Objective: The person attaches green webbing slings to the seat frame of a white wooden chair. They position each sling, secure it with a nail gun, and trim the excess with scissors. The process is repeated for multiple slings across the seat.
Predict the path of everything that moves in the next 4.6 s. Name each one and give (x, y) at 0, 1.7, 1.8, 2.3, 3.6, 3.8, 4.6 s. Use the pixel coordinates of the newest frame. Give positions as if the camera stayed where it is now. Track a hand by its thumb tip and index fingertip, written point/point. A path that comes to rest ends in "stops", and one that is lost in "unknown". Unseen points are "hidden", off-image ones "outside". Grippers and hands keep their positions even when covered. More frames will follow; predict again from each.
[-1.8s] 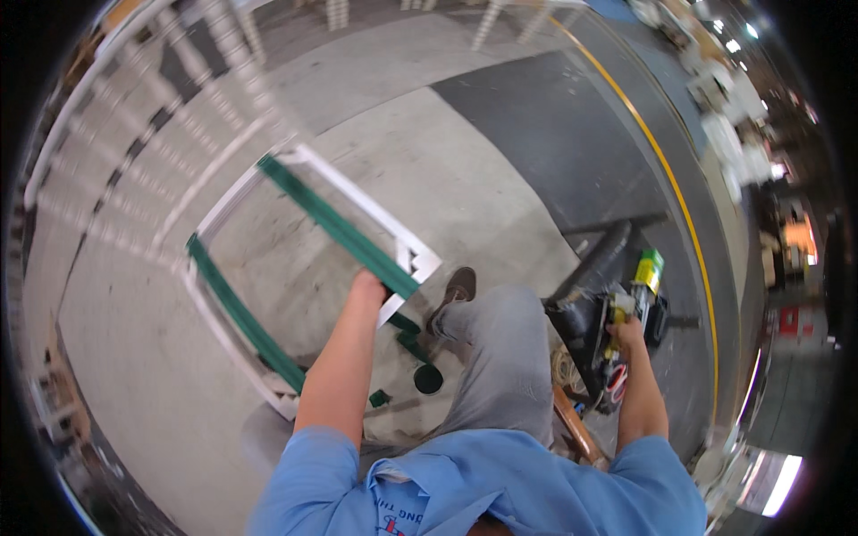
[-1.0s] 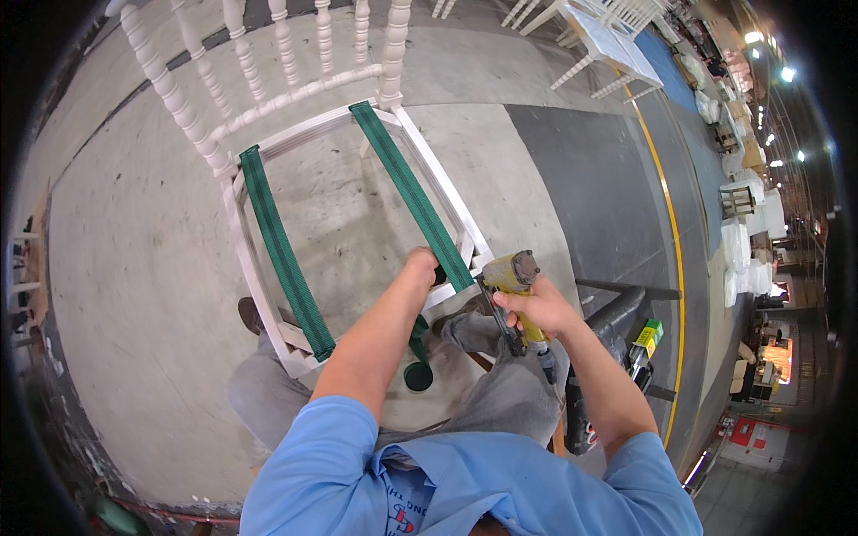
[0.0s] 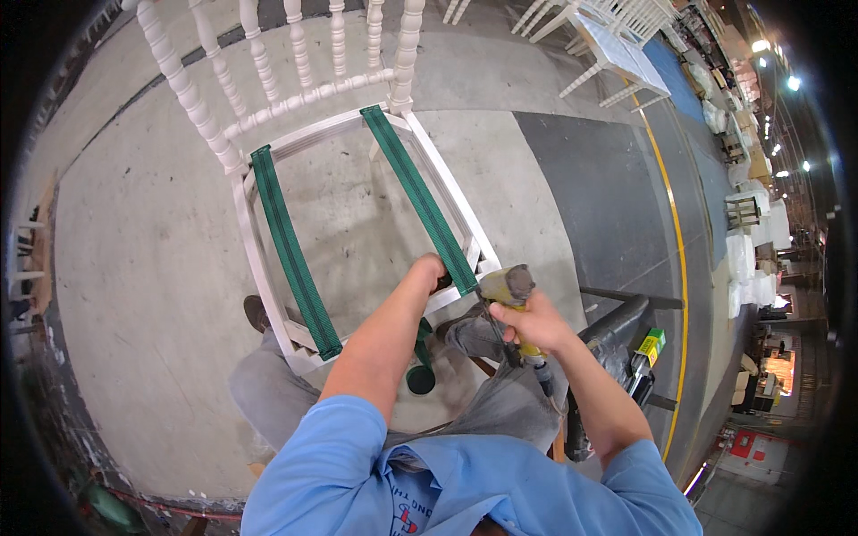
yellow pneumatic nail gun: (517, 311) (516, 310) (514, 307) (573, 318) (614, 390) stops
red and white handled scissors: hidden hidden hidden hidden (598, 442) (634, 426) (513, 287)
long green webbing strap: (424, 338) (436, 321) (436, 318) (438, 332) (448, 328) (445, 338) (460, 329)
left hand: (458, 262)/(459, 267) (451, 257)/(461, 264) (450, 254)/(461, 261) (462, 265)/(465, 268) (464, 300)/(449, 280) (456, 311)/(451, 315) (463, 267)/(464, 277)
right hand: (494, 309)/(500, 308) (490, 301)/(497, 304) (486, 301)/(495, 303) (557, 299)/(552, 298) (588, 435)/(600, 430) (614, 425)/(619, 415) (509, 294)/(502, 276)

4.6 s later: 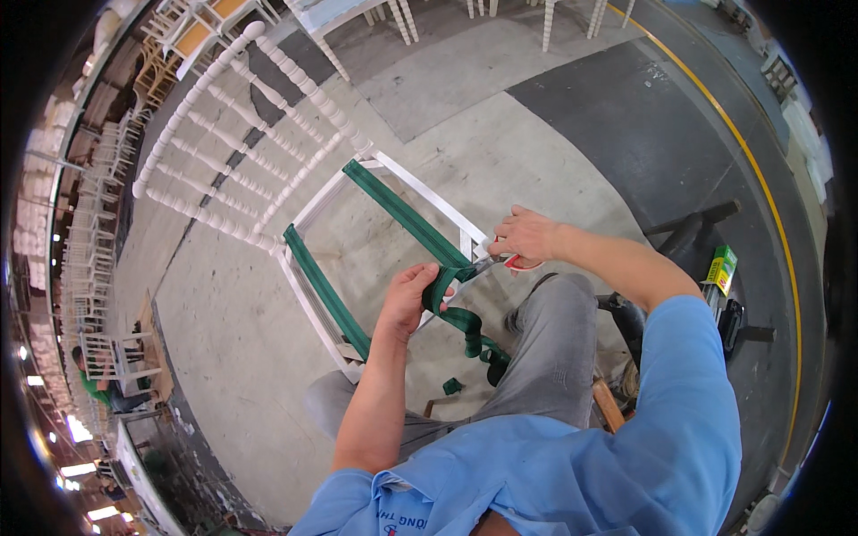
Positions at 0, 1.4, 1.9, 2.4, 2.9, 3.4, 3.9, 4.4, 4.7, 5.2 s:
red and white handled scissors: (499, 260) (676, 392) (686, 393) stops
long green webbing strap: (456, 316) (452, 342) (402, 302) (436, 366) (379, 338) (405, 362) (433, 325) (439, 332) (429, 356) (422, 361)
green webbing sling: (405, 214) (423, 217) stops
left hand: (434, 263)/(445, 270) (428, 329)/(424, 338) (321, 334)/(331, 332) (373, 430)/(394, 412) (295, 272)/(310, 260) (383, 341)/(395, 331) (453, 354)/(434, 328) (451, 369)/(449, 342) (405, 340)/(412, 340) (399, 338)/(400, 335)
right hand: (515, 266)/(500, 252) (679, 364)/(690, 355) (458, 353)/(457, 319) (454, 324)/(437, 292) (467, 393)/(462, 370) (417, 332)/(416, 327) (422, 323)/(420, 325) (431, 335)/(426, 331) (431, 343)/(426, 335) (412, 333)/(404, 325)

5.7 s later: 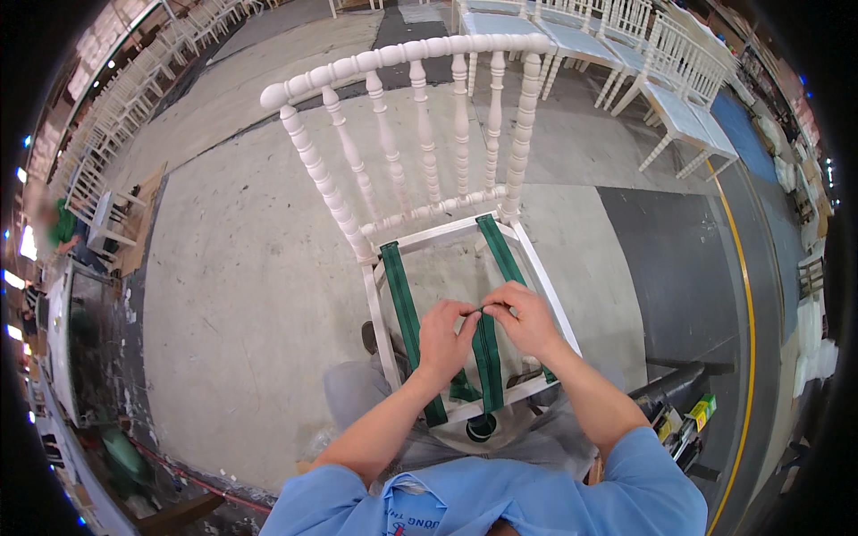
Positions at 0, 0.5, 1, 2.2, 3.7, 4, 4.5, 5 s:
yellow pneumatic nail gun: (666, 426) hidden hidden (680, 412) (462, 251) (459, 246) (455, 247) (467, 248)
long green webbing strap: (487, 359) (470, 321) (472, 317) (468, 320) (474, 326) (474, 323) stops
left hand: (475, 316)/(470, 308) (444, 271)/(435, 250) (454, 260)/(443, 234) (449, 262)/(438, 233) (450, 263)/(444, 264) stops
right hand: (489, 310)/(488, 303) (447, 230)/(450, 231) (451, 228)/(454, 226) (668, 414)/(679, 398) (446, 242)/(458, 252) (444, 240)/(456, 249) (440, 242)/(452, 251) (451, 240)/(460, 246)

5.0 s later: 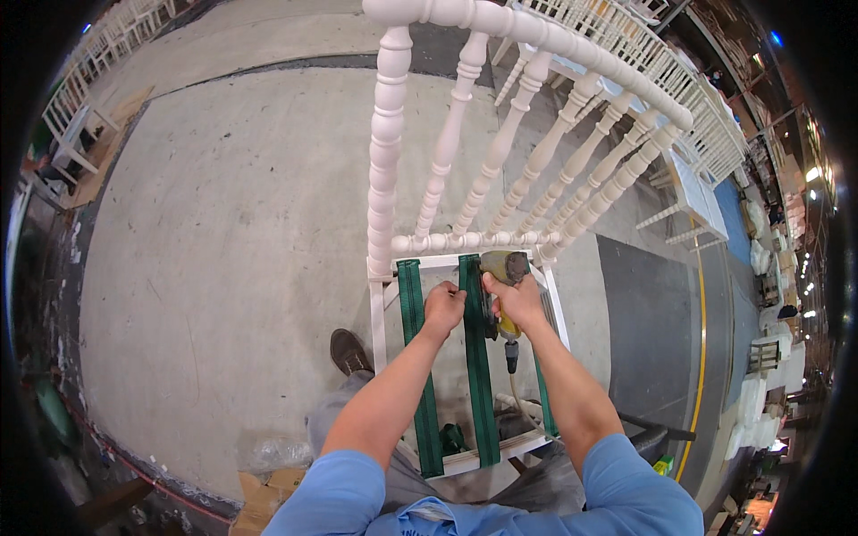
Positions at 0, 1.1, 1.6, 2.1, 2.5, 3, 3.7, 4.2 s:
yellow pneumatic nail gun: (504, 291) (629, 499) (641, 477) (625, 484) stops
long green webbing strap: (479, 362) (472, 353) (484, 354) (462, 346) (471, 341) (479, 330) (474, 330) (464, 324)
left hand: (462, 289)/(456, 290) (471, 401)/(479, 405) (477, 416)/(484, 417) (479, 414)/(486, 413) (494, 437)/(493, 444) (491, 428)/(462, 413) stops
right hand: (480, 273)/(485, 281) (635, 475)/(626, 474) (638, 459)/(635, 460) (588, 430)/(583, 426) (477, 429)/(475, 430) (474, 424)/(469, 419) (492, 402)/(467, 417) (477, 381)/(466, 379)

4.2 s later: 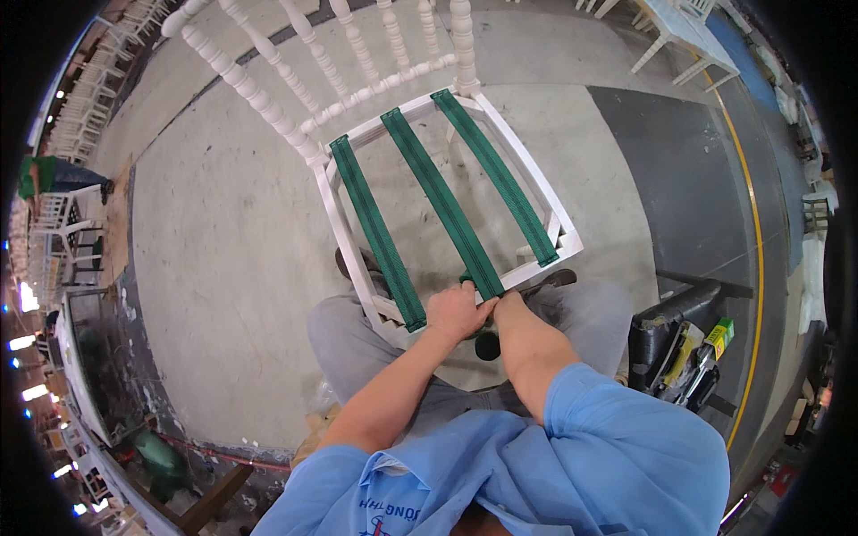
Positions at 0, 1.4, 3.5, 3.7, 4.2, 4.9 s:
yellow pneumatic nail gun: (680, 356) (680, 356) (564, 318) (544, 305) (542, 307) (594, 311)
long green webbing strap: (444, 201) (420, 223) (453, 203) (448, 198) (464, 199) (439, 207)
left hand: (495, 300)/(466, 295) (476, 309)/(475, 310) (487, 284)/(494, 289) (486, 281)/(492, 287) (489, 282)/(493, 285) (472, 276)/(471, 276)
right hand: (487, 258)/(474, 259) (429, 224)/(419, 236) (534, 318)/(539, 310) (514, 304)/(522, 302) (506, 304)/(520, 302) (571, 302)/(575, 298)

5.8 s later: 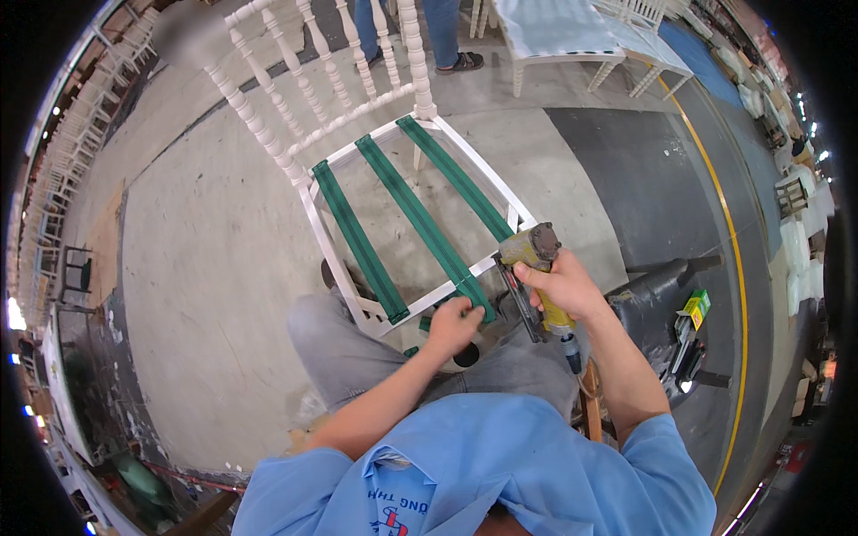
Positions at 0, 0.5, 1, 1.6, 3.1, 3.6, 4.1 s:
yellow pneumatic nail gun: (538, 275) (499, 281) (492, 283) (569, 273) (651, 330) stops
red and white handled scissors: hidden hidden hidden hidden (641, 415) (587, 275) (494, 265)
long green webbing strap: (417, 217) (400, 204) (397, 198) (398, 204) (413, 206) (404, 206) (401, 201)
left hand: (472, 306)/(469, 314) (431, 255)/(442, 259) (430, 255)/(446, 258) (450, 267)/(454, 272) (431, 275)/(440, 280) (428, 262)/(440, 267) (436, 269)/(447, 273)
right hand: (510, 266)/(514, 270) (467, 275)/(479, 277) (459, 281)/(468, 276) (548, 263)/(548, 262) (645, 406)/(653, 401) (579, 287)/(578, 255) (506, 275)/(486, 262)

